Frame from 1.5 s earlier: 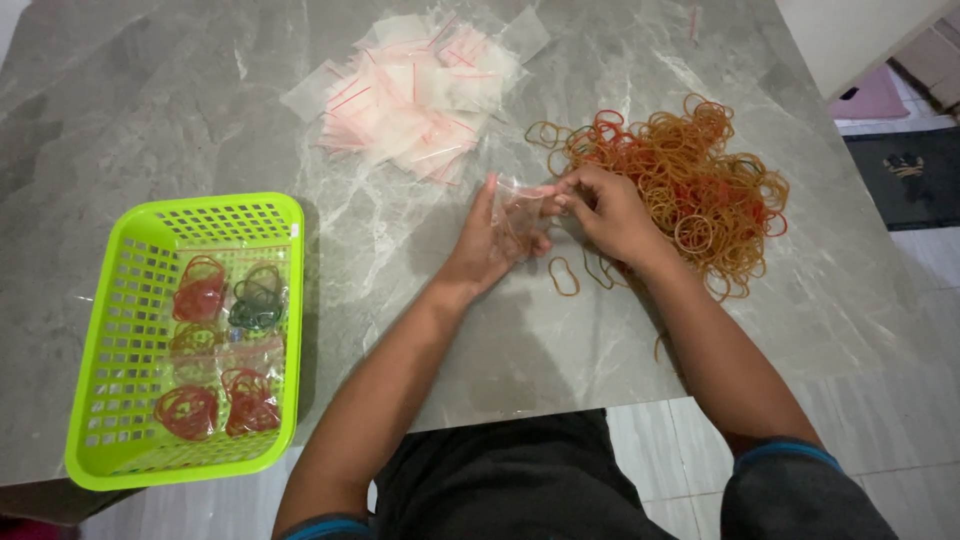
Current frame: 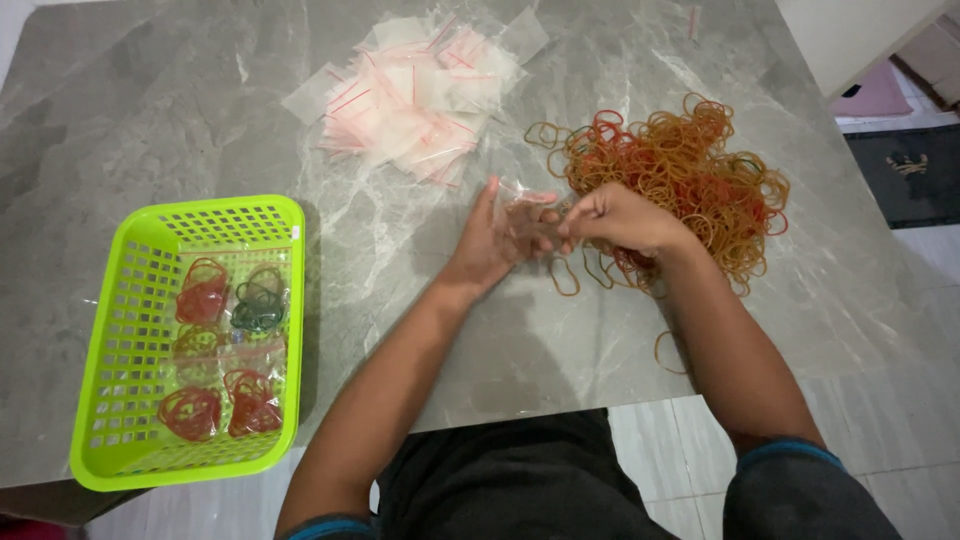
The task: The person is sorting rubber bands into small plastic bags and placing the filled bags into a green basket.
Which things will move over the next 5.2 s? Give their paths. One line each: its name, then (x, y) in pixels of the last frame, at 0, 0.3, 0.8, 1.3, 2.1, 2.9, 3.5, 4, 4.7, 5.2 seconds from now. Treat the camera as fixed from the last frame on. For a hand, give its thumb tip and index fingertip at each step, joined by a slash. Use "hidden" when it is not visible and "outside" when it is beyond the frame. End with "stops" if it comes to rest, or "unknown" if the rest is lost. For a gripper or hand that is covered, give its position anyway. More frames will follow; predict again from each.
small clear zip bag: (523, 222) (535, 235) (541, 242) (541, 242) (502, 211) (510, 213) (514, 214) (517, 217) (506, 211) (524, 220)
tan rubber band: (552, 228) (557, 208) hidden hidden hidden hidden hidden hidden hidden hidden
tan rubber band: (564, 276) (564, 276) (564, 276) (564, 276) (564, 276) (564, 276) (544, 211) (541, 208) (542, 227) (554, 206)
left hand: (489, 179)/(554, 205) (526, 191)/(567, 218) (549, 205)/(567, 237) (550, 209)/(555, 242) (477, 172)/(530, 178) (486, 172)/(541, 184) (496, 175)/(545, 192) (499, 176)/(550, 195) (484, 177)/(541, 191) (513, 185)/(556, 202)
right hand: (557, 226)/(554, 235) (563, 184)/(564, 190) (542, 228)/(541, 251) (548, 255)/(546, 260) (555, 227)/(545, 214) (561, 274)/(569, 259) (553, 218)/(552, 207) (555, 205)/(552, 195) (556, 222)/(550, 230) (568, 192)/(566, 199)

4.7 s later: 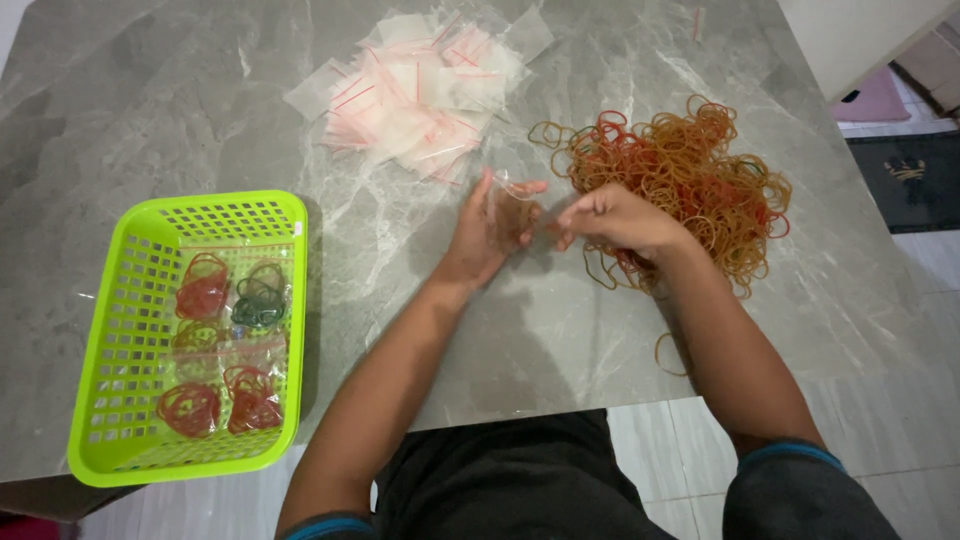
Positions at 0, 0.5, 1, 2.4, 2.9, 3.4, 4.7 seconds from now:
small clear zip bag: (510, 208) (528, 217) (540, 234) (536, 226) (538, 228) (536, 225) (529, 219)
tan rubber band: (546, 225) (559, 204) hidden hidden hidden hidden hidden
tan rubber band: hidden hidden hidden (599, 258) (602, 256) (581, 213) (558, 227)
left hand: (488, 174)/(545, 189) (517, 182)/(560, 200) (560, 196)/(576, 229) (534, 188)/(565, 209) (537, 188)/(567, 212) (531, 183)/(564, 210) (520, 177)/(563, 198)
right hand: (560, 220)/(553, 228) (572, 190)/(570, 197) (552, 209)/(540, 221) (598, 201)/(598, 203) (603, 245)/(607, 239) (593, 210)/(583, 200) (564, 225)/(556, 210)

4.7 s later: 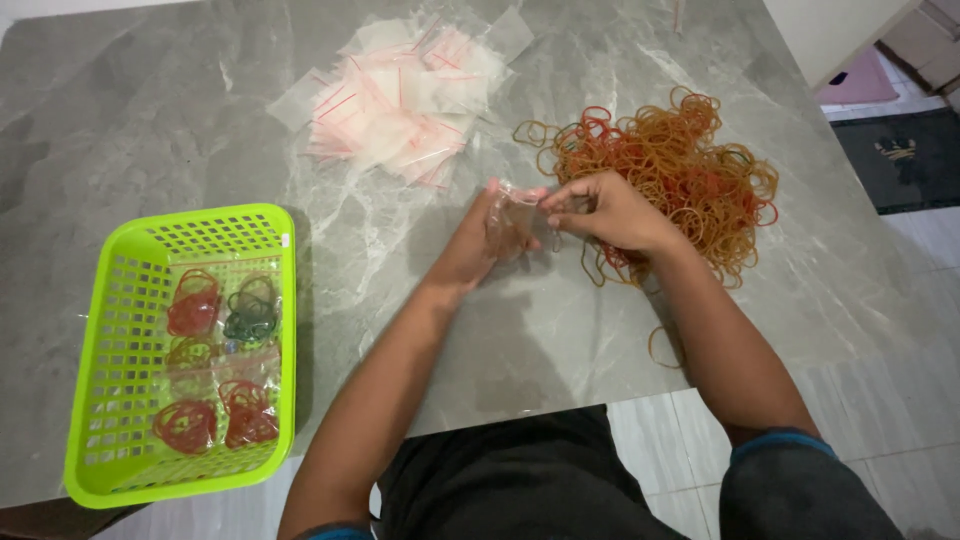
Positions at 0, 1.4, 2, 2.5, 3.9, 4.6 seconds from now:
small clear zip bag: (513, 220) (505, 213) (504, 213) (513, 222) (528, 243) (532, 240)
tan rubber band: (543, 226) (539, 196) (545, 177) (538, 226) hidden hidden
left hand: (501, 179)/(546, 198) (483, 176)/(533, 173) (483, 171)/(536, 192) (494, 176)/(545, 218) (536, 200)/(553, 236) (541, 216)/(553, 233)
right hand: (549, 224)/(541, 210) (545, 195)/(538, 179) (564, 176)/(551, 170) (551, 244)/(545, 250) (546, 235)/(539, 233) (527, 253)/(522, 248)

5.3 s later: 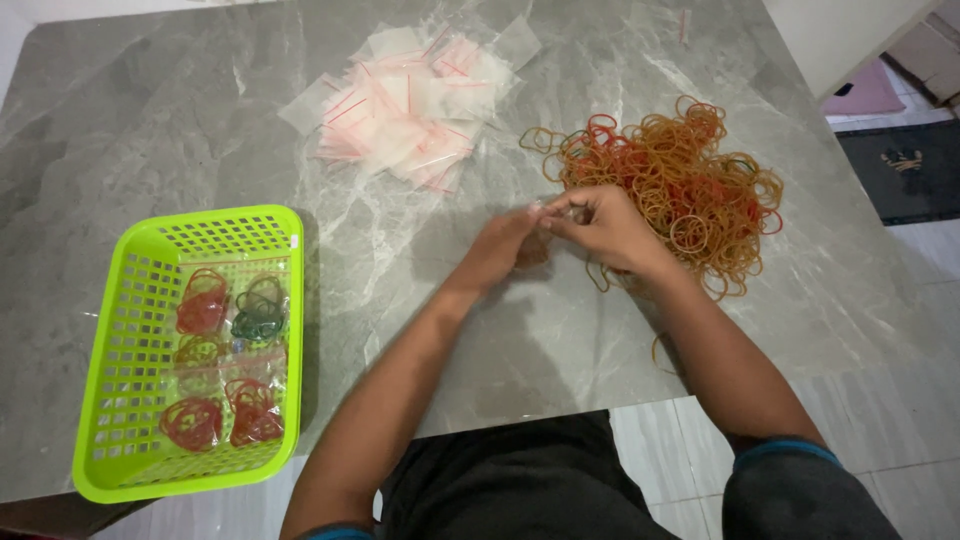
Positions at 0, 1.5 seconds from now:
left hand: (544, 209)/(554, 235) (537, 212)/(537, 217)

